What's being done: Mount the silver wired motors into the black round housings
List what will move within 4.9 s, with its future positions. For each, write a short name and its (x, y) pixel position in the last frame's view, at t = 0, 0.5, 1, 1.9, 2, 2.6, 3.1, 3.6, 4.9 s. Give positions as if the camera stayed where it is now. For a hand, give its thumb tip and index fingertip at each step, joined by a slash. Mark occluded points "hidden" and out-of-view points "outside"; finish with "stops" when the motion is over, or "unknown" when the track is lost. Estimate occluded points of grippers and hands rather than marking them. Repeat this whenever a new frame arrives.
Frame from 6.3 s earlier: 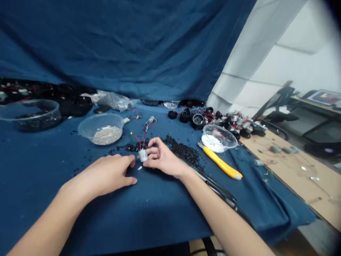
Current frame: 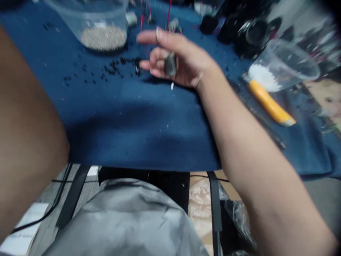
silver motor with red and black wires: (170, 65) (163, 67) (167, 60) (194, 42) (198, 41) (191, 53) (188, 44) (178, 55) (151, 49)
small white plastic shaft tip: (172, 86) (172, 86) (172, 86) (172, 86) (172, 86) (172, 86) (162, 89) hidden hidden
right hand: (155, 40)/(136, 45) (146, 43)/(148, 49) (144, 52)/(148, 63) (174, 36)/(174, 46) (175, 36)/(177, 42) (182, 64)/(174, 37) (179, 48)/(170, 22) (162, 24)/(173, 63) (139, 51)/(149, 52)

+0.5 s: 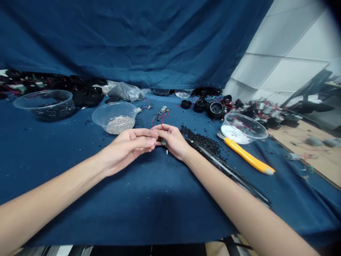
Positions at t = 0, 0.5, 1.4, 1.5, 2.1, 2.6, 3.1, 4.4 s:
silver motor with red and black wires: (163, 141) (165, 140) (180, 131) (182, 131) (180, 132) (176, 130) (171, 141) (154, 139)
left hand: (161, 144)/(161, 139) (149, 138)/(149, 136) (146, 145)/(152, 145) (144, 144)/(149, 142) (147, 138)/(151, 137) (165, 155)/(160, 158) (156, 162)/(158, 166) (155, 151)/(156, 158)
right hand: (151, 130)/(152, 132) (150, 137)/(152, 141) (167, 127)/(168, 132) (168, 127)/(170, 130) (175, 138)/(168, 126) (171, 133)/(164, 120) (160, 129)/(169, 140) (147, 144)/(153, 138)

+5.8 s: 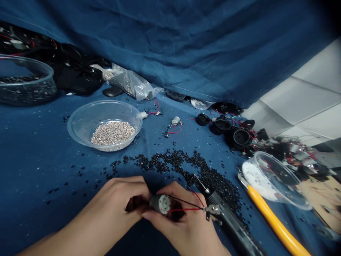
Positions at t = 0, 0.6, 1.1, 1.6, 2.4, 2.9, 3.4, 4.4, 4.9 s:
silver motor with red and black wires: (160, 203) (161, 202) (161, 202) (160, 197) (161, 198) (161, 197) (162, 197) (161, 228) (170, 196)
small white plastic shaft tip: hidden hidden hidden hidden hidden hidden hidden (156, 215) (151, 196)
left hand: (142, 204)/(145, 214) (142, 201)/(147, 209) (141, 201)/(141, 210) (140, 199)/(137, 212) (140, 199)/(142, 212) (141, 200)/(144, 211) (142, 200)/(144, 211) (146, 209)/(160, 215) (145, 192)/(147, 205)
right hand: (147, 212)/(156, 208) (149, 209)/(156, 207) (149, 210)/(154, 204) (153, 203)/(155, 208) (149, 205)/(149, 204) (151, 204)/(148, 192) (152, 205)/(150, 188) outside/(143, 201) (159, 200)/(160, 189)

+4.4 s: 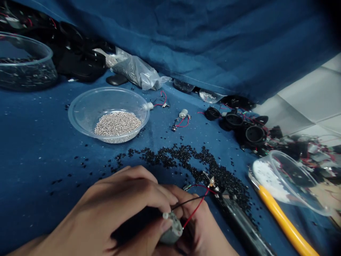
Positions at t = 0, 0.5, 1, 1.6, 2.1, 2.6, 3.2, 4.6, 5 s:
silver motor with red and black wires: (171, 229) (179, 194) (167, 196) (200, 173) (170, 191) (169, 195) (167, 197) (178, 189) (177, 182)
small white plastic shaft tip: (166, 215) (158, 192) hidden hidden (158, 198) hidden hidden hidden hidden
left hand: (154, 207)/(171, 216) (151, 188)/(153, 201) (148, 191)/(150, 204) (153, 190)/(155, 205) (151, 190)/(153, 207) (151, 191)/(150, 208) (149, 196)/(150, 206) (149, 209)/(182, 202) (159, 200)/(178, 192)
right hand: outside/(150, 198) (167, 197)/(168, 186) (159, 206)/(159, 197) (190, 176)/(192, 169) (162, 201)/(161, 196) (160, 206)/(161, 200) (152, 204)/(157, 200) (171, 191)/(173, 201) (170, 188)/(171, 184)

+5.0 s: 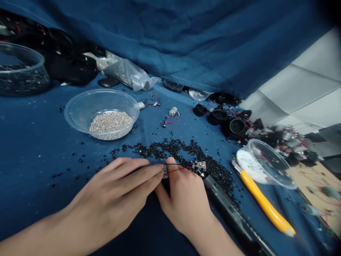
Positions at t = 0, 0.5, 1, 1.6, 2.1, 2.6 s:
silver motor with red and black wires: (165, 171) (161, 173) (160, 175) (172, 184) (186, 186) (179, 182)
small white plastic shaft tip: hidden hidden hidden (161, 196) (174, 199) (173, 194)
left hand: (148, 185)/(165, 178) (146, 182)/(165, 178) (146, 184)/(161, 181) (144, 180)/(160, 179) (163, 199)/(175, 213) (162, 191)/(173, 184)
right hand: (160, 178)/(161, 175) (159, 176)/(158, 172) (156, 176)/(159, 174) (163, 175)/(163, 190) (190, 178)/(174, 199) (188, 163)/(167, 193)

